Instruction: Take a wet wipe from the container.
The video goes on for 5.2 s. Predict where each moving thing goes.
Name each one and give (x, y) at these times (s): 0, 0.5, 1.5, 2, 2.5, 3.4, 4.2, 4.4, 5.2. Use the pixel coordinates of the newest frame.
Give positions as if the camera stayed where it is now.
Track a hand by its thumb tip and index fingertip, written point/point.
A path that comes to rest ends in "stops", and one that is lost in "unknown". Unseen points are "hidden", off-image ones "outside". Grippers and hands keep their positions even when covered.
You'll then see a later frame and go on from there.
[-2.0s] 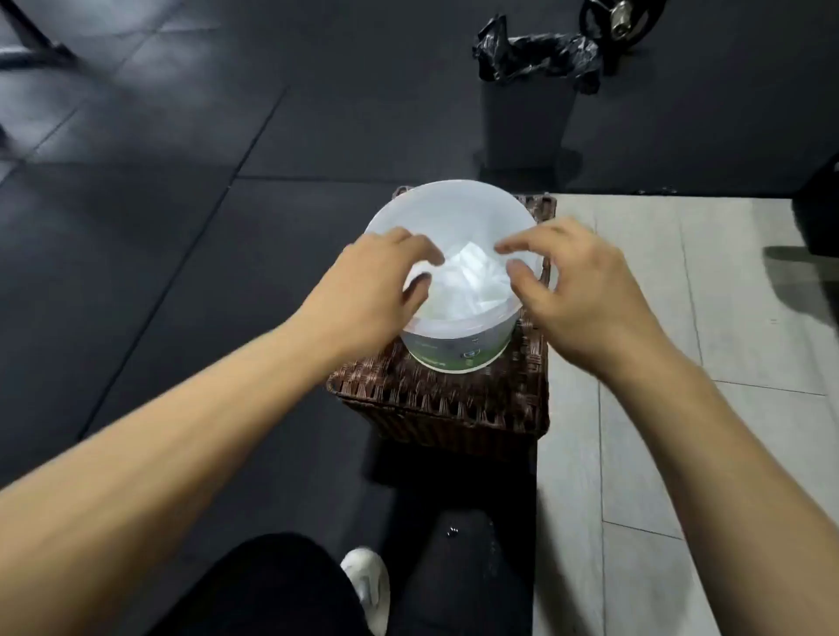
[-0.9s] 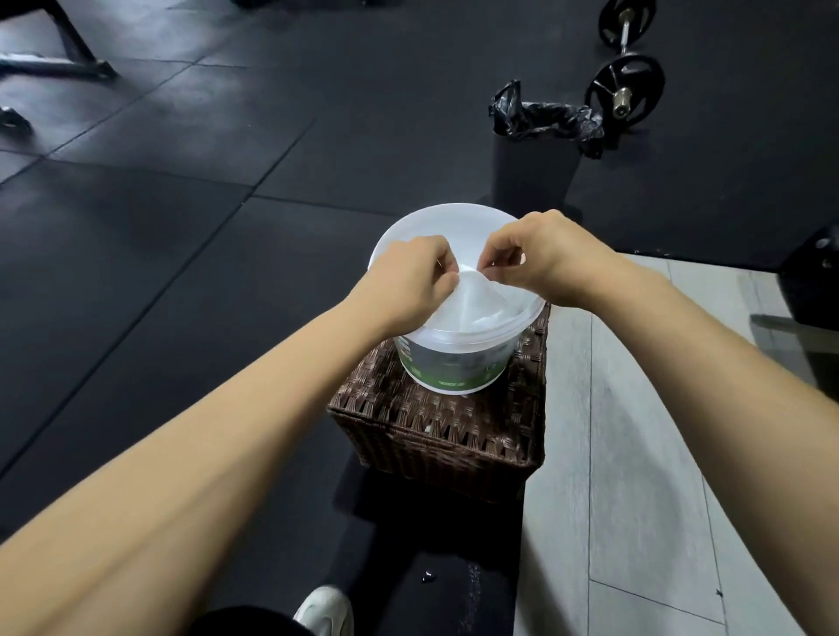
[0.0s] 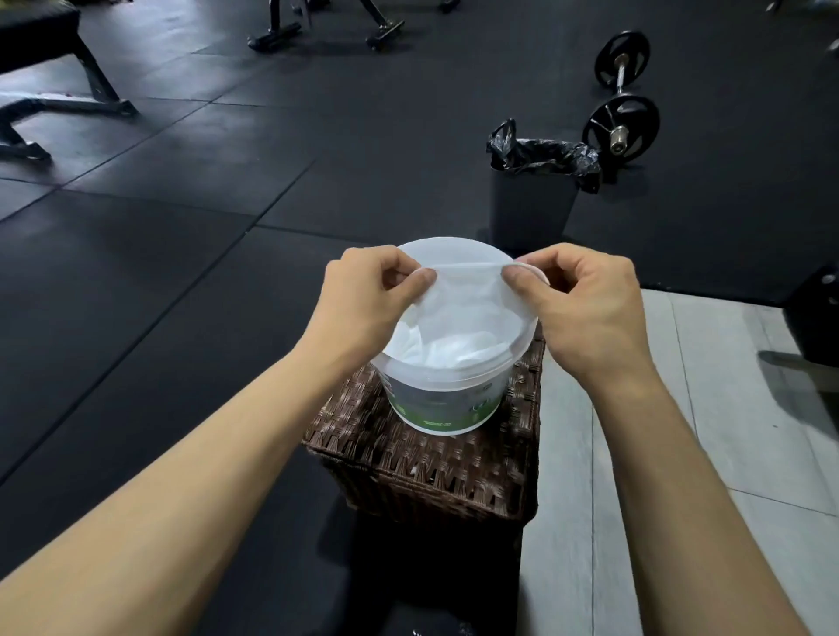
white wet wipe: (465, 306) (491, 296) (487, 281) (453, 288) (463, 304) (445, 289) (444, 250) (460, 241) (436, 282)
left hand: (429, 272)/(425, 285) (429, 278)/(435, 269) (434, 262)/(418, 279) (432, 209)/(383, 251) (485, 225)/(463, 260) (403, 198)/(394, 235) (372, 168)/(379, 195) (375, 147)/(381, 196) (414, 170)/(375, 220)
right hand: (515, 262)/(511, 268) (560, 252)/(543, 247) (580, 225)/(560, 216) (505, 263)/(508, 235) (536, 268)/(510, 280) (554, 236)/(542, 239) (521, 237)/(516, 245) (572, 228)/(546, 243) (611, 199)/(610, 267)

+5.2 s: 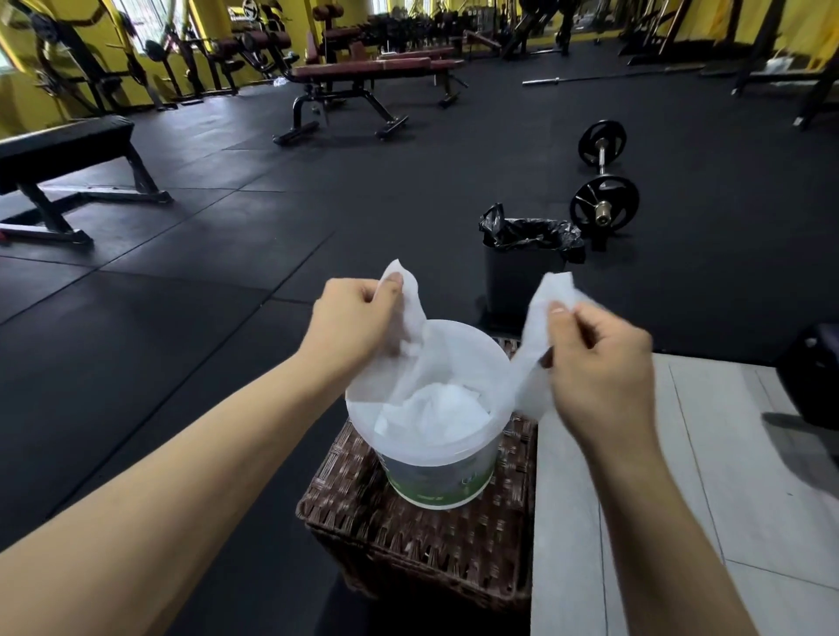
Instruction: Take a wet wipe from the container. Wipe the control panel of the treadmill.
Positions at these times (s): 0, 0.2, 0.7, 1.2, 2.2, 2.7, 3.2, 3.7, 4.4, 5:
white wet wipe: (417, 367) (449, 342) (500, 344) hidden hidden hidden hidden hidden hidden hidden
left hand: (398, 274)/(365, 317) (467, 268)/(461, 342) (476, 293)/(504, 313) unknown
right hand: (558, 298)/(565, 352) (458, 317)/(440, 340) (569, 336)/(507, 355) unknown

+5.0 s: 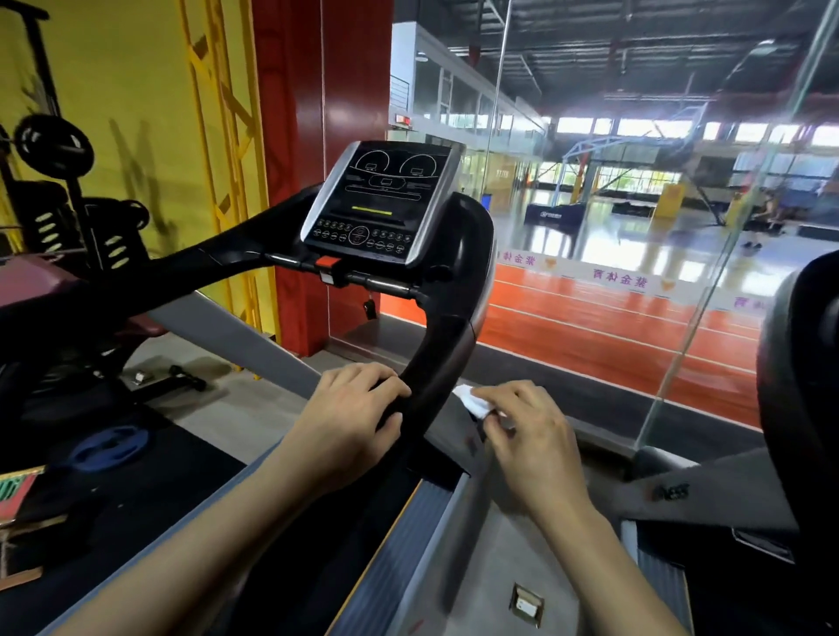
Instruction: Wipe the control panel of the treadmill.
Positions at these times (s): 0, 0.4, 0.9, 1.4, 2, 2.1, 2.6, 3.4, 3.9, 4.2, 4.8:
white wet wipe: (472, 400) (470, 313) (460, 248) (437, 167) (389, 203) (390, 195) (393, 166) (404, 198) (422, 187) (416, 214) (433, 170)
left hand: (396, 416)/(403, 399) (416, 328)/(418, 322) (424, 279)/(425, 273) (425, 246)/(416, 224) stops
right hand: (492, 421)/(475, 398) (483, 325)/(471, 309) (468, 255)/(459, 244) (445, 170)/(437, 164) (400, 207)/(401, 208) (398, 199)/(400, 200) (400, 167)/(394, 167) (414, 197)/(407, 202) (431, 189)/(419, 190) (425, 218)/(413, 222) (446, 170)/(436, 176)

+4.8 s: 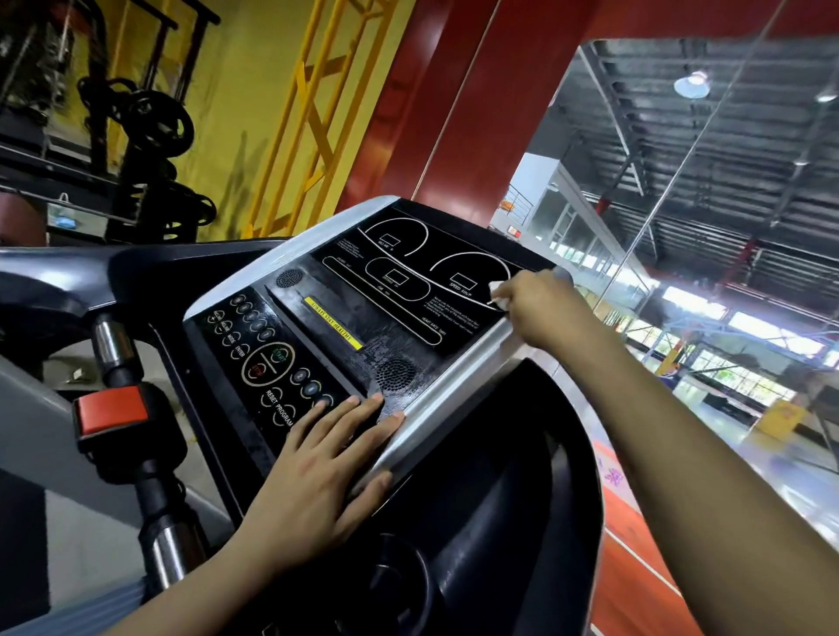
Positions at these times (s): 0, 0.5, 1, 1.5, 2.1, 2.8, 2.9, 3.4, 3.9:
white wet wipe: (499, 292) (504, 256) (483, 253) (419, 307) (350, 364) (385, 368) (402, 373) (283, 433) (273, 358)
left hand: (384, 470)/(397, 415) (389, 470)/(399, 412) (389, 465)/(398, 414) (388, 473)/(397, 416) (308, 526)/(316, 441) (308, 527)/(312, 447) (310, 528)/(302, 456) (239, 538)/(261, 484) (224, 536)/(258, 482)
right hand: (531, 305)/(501, 309) (535, 289)/(507, 281) (497, 278)/(477, 279) (430, 334)/(404, 325) (365, 367)/(335, 353) (413, 383)/(388, 382) (415, 402)/(395, 394) (283, 468)/(256, 429) (283, 382)/(266, 388)

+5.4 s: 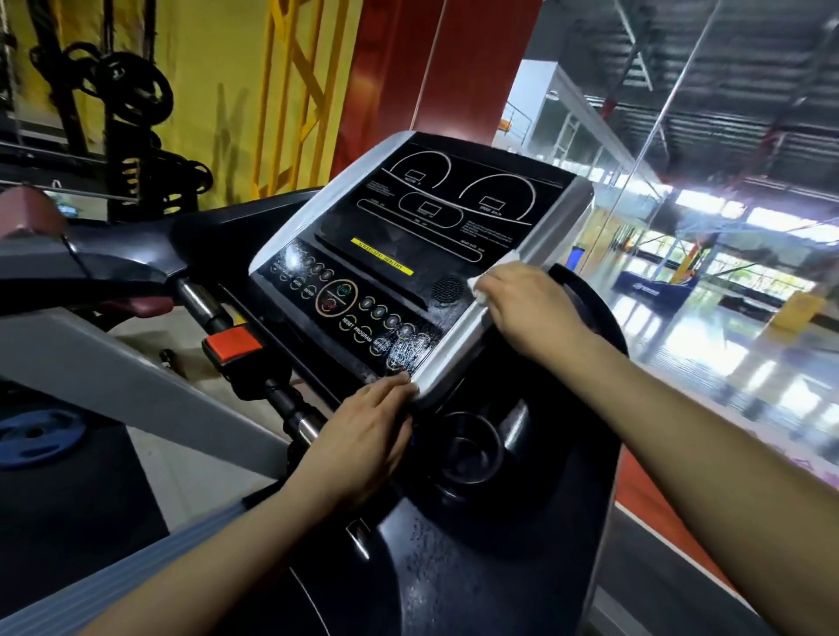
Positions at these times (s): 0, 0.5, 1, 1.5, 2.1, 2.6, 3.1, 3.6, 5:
white wet wipe: (485, 281) (514, 259) (542, 233) (586, 178) (577, 215) (467, 340) (425, 388) (437, 361) (240, 333)
left hand: (412, 417)/(414, 396) (446, 399)/(450, 365) (504, 330)/(501, 298) (498, 326)/(505, 298) (499, 323)/(506, 295) (449, 383)/(442, 364) (396, 431)/(411, 390) (397, 438)/(403, 406) (328, 464)/(328, 406)
right hand: (490, 291)/(484, 293) (519, 294)/(493, 276) (544, 260)/(520, 251) (603, 190)/(582, 172) (585, 238)/(567, 212) (479, 338)/(449, 339) (434, 394)/(415, 394) (455, 377)/(440, 376) (255, 329)/(224, 323)

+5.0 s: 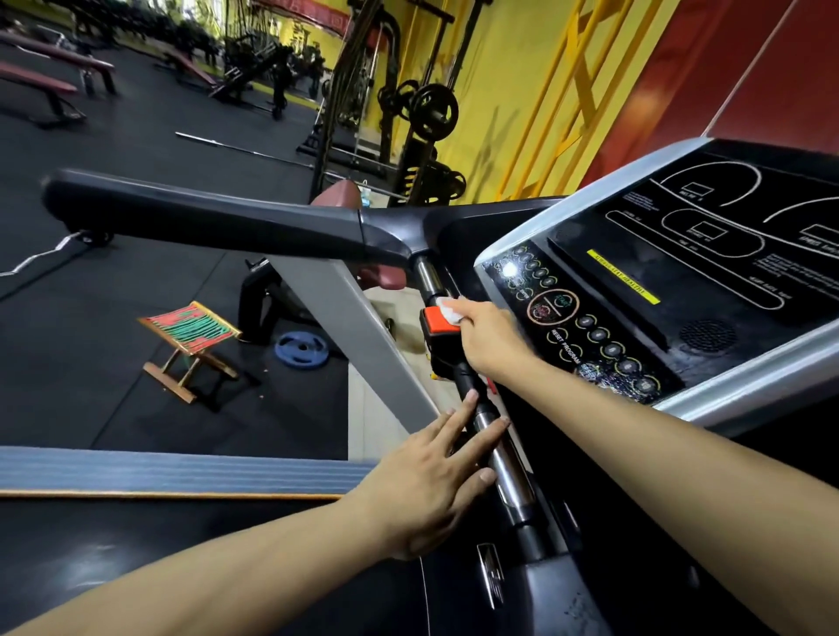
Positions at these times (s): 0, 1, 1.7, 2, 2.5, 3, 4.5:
white wet wipe: (450, 312) (413, 348) (448, 309) (449, 311) (468, 377) (477, 356) (477, 461)
left hand: (491, 469)/(508, 410) (485, 469)/(496, 413) (486, 473)/(500, 415) (488, 473)/(503, 416) (469, 528)/(505, 465) (475, 548)/(507, 472) (497, 609)/(531, 530)
right hand: (463, 313)/(440, 300) (422, 380)/(430, 384) (463, 311)/(439, 312) (472, 313)/(437, 302) (494, 397)/(452, 385) (488, 366)/(467, 338) (499, 513)/(493, 509)

